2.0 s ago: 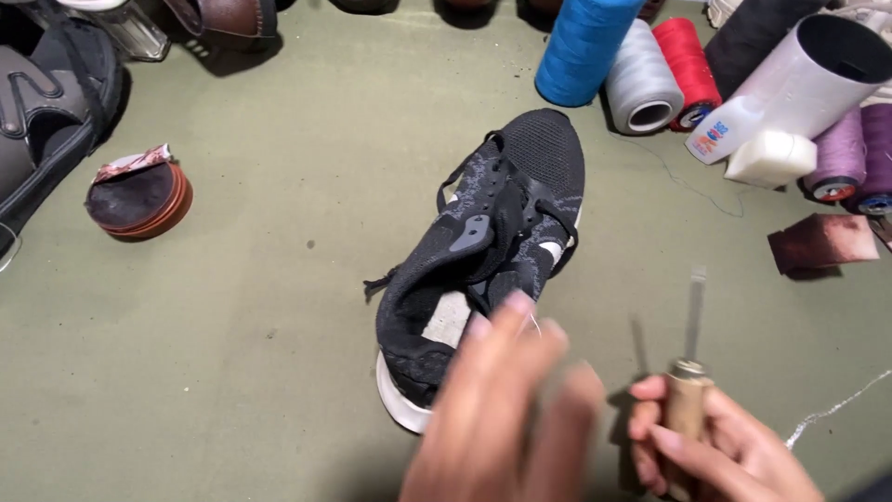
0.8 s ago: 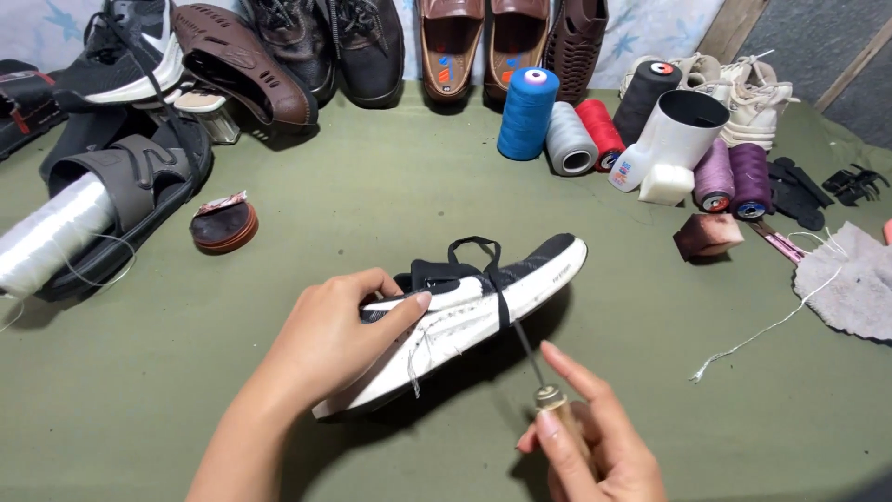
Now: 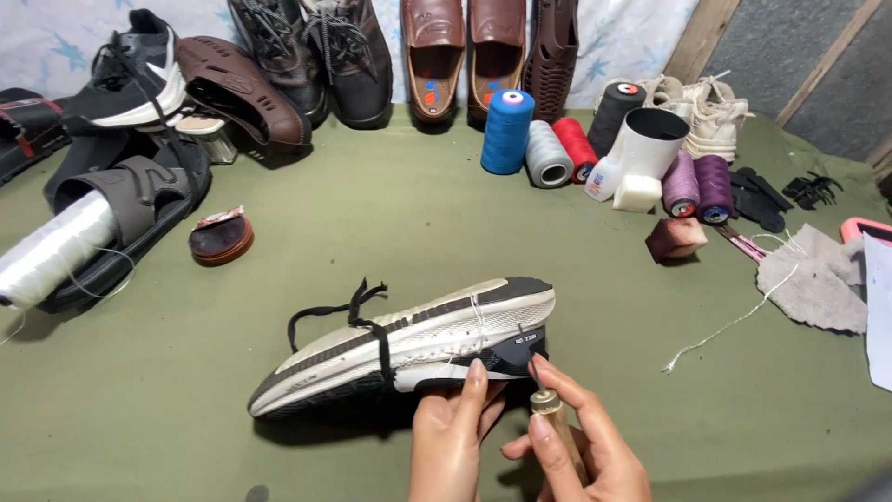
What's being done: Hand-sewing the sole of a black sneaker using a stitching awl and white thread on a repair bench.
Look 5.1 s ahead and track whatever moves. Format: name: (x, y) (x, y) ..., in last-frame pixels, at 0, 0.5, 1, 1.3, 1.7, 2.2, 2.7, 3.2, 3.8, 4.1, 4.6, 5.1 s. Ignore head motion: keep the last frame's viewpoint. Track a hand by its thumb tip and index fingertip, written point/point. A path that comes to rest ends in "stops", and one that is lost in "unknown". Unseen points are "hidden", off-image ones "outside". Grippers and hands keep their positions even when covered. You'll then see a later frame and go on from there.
black sneaker with white sole: (411, 349) (414, 332) (430, 353) (435, 352) (405, 333) (415, 326) (422, 353) (423, 353) (423, 349) (424, 340) (444, 292) (442, 296)
wooden-handled stitching awl: (551, 413) (543, 417) (535, 427) (534, 430) (525, 432) (530, 428) (508, 404) (507, 427) (509, 421) (502, 398) (508, 329) (510, 332)
short frayed white thread: (478, 318) (469, 286) (489, 308) (503, 312) (462, 247) (467, 248) (486, 302) (502, 322) (503, 325) (504, 310) (513, 265) (503, 285)
left hand: (479, 362)/(502, 352) (408, 368)/(397, 285) (444, 398)/(400, 342) (402, 378)/(374, 391) (366, 475)/(372, 439) (424, 346)/(390, 301) (458, 382)/(392, 347) (464, 379)/(394, 348) (463, 371)/(395, 346) (461, 352)/(396, 335) (467, 315)/(427, 268) (451, 328)/(436, 257)
right hand: (535, 415)/(534, 371) (530, 423)/(528, 379) (523, 433)/(522, 379) (522, 436)/(519, 376) (517, 441)/(503, 385) (519, 436)/(517, 383) (503, 406)/(499, 352) (502, 432)/(492, 382) (503, 429)/(492, 375) (502, 407)/(486, 355) (502, 337)/(494, 294) (506, 344)/(499, 301)

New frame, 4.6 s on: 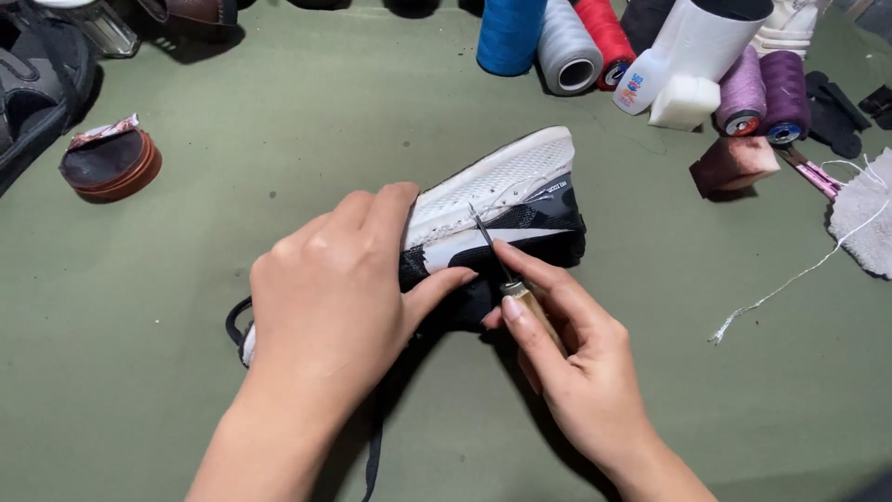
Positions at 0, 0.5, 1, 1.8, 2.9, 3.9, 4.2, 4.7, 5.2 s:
wooden-handled stitching awl: (519, 296) (522, 301) (620, 287) (525, 315) (538, 326) (537, 327) (536, 328) (526, 333) (519, 334)
short frayed white thread: (523, 204) (508, 231) (494, 257) (487, 241) (514, 245) (518, 255) (519, 257) (519, 257) (502, 268)
left hand: (460, 275)/(404, 209) (438, 293)/(416, 193) (437, 294)/(417, 193) (434, 289)/(413, 196) (434, 297)/(418, 200) (437, 302)/(423, 200) stops
right hand: (510, 307)/(498, 246) (516, 319)/(508, 258) (621, 291)/(635, 260) (529, 329)/(525, 288) (542, 341)/(527, 310) (555, 332)/(527, 309) (558, 330)/(527, 314) (505, 331)/(521, 373) (501, 339)/(537, 376)

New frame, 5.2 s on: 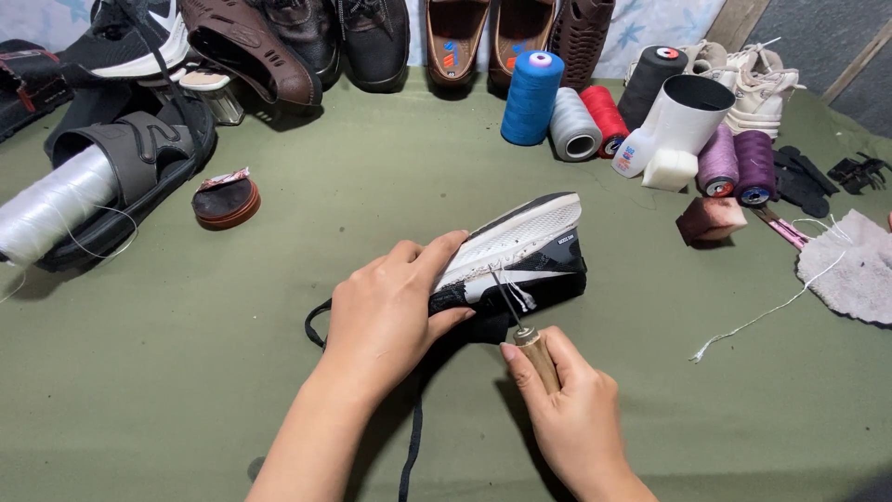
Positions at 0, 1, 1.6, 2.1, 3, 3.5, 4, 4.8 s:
wooden-handled stitching awl: (531, 344) (541, 339) (543, 336) (531, 326) (526, 337) (525, 334) (520, 335) (513, 339)
right hand: (516, 348)/(545, 380) (520, 340)/(560, 379) (522, 334)/(553, 376) (522, 324)/(517, 358) (525, 336)/(541, 379) (528, 330)/(534, 378) (525, 332)/(519, 376) (513, 342)/(540, 386)

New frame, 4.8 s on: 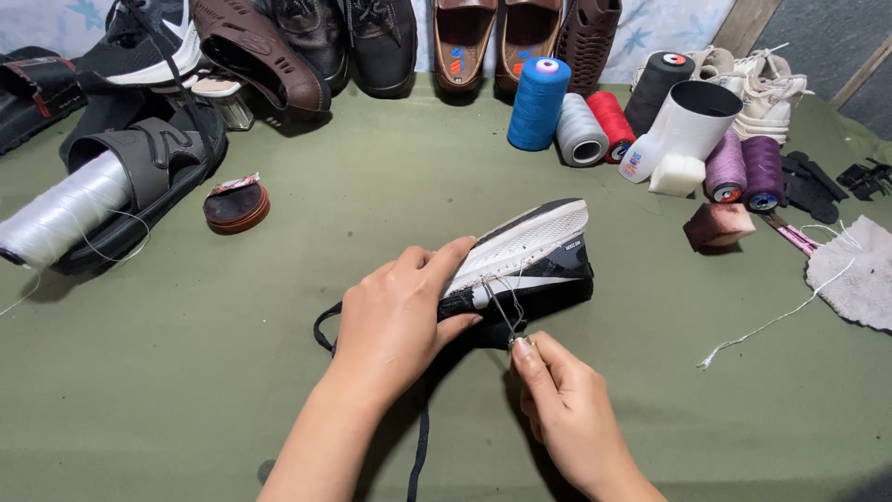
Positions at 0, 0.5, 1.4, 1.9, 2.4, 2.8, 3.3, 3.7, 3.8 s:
wooden-handled stitching awl: (520, 343) (522, 343) (524, 342) (523, 341) (521, 346) (524, 344) (529, 337) (605, 338) (617, 338)
right hand: (519, 345)/(547, 390) (522, 344)/(548, 388) (522, 344)/(548, 389) (525, 340)/(545, 386) (519, 347)/(546, 391) (521, 345)/(550, 390) (531, 335)/(538, 379) (626, 324)/(587, 353) (644, 324)/(597, 351)

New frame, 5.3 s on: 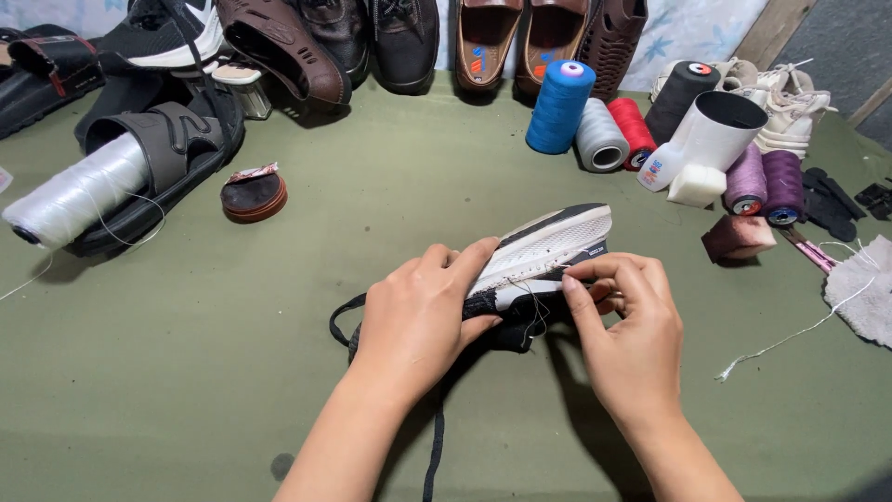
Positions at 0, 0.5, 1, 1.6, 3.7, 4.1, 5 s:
short frayed white thread: (541, 296) (544, 286) (557, 275) (600, 260) hidden (819, 401) (811, 403)
long white thread: (806, 329) (806, 329) (806, 329) (806, 329) (806, 329) (806, 329) (823, 326)
right hand: (568, 283)/(567, 279) (548, 260)/(554, 262) (574, 257)/(577, 265) (646, 247)/(649, 260) unknown

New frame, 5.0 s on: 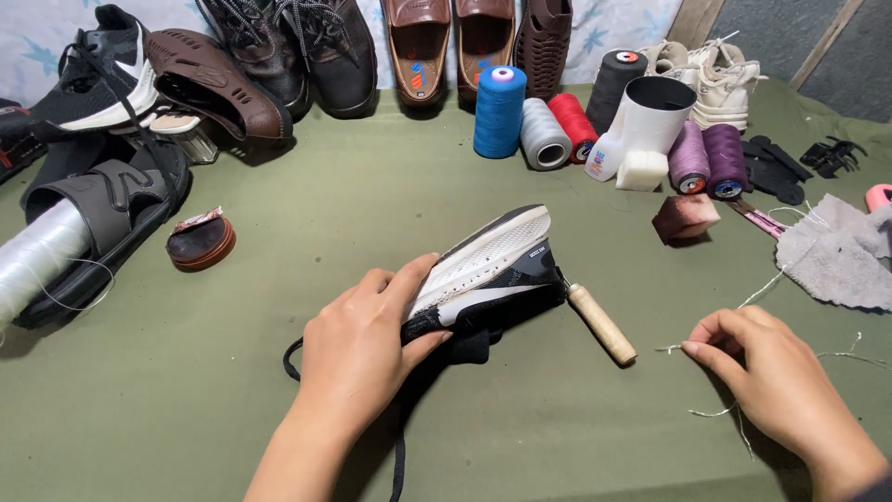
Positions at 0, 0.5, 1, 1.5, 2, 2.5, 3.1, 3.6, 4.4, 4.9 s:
black sneaker with white sole: (438, 298) (438, 300) (438, 300) (434, 303) (417, 301) (392, 299) (374, 289) (383, 316) (393, 331) (388, 330)
long white thread: (753, 296) (721, 303) stops
left hand: (443, 339)/(432, 263) (444, 338)/(433, 262) (445, 339)/(432, 264) (442, 344)/(429, 263) (408, 309)/(416, 253) (415, 294)/(397, 233) (385, 301)/(365, 307) (226, 397)/(222, 439) (405, 426)/(391, 429) (536, 456)/(470, 365)
right hand: (692, 346)/(694, 356) (731, 312)/(728, 294) (678, 302)/(676, 264) (566, 342)/(564, 288) (570, 343)/(581, 275) (549, 346)/(564, 278) (469, 320)/(463, 288) (498, 354)/(481, 327) (501, 359)/(501, 303) (499, 363)/(502, 303)

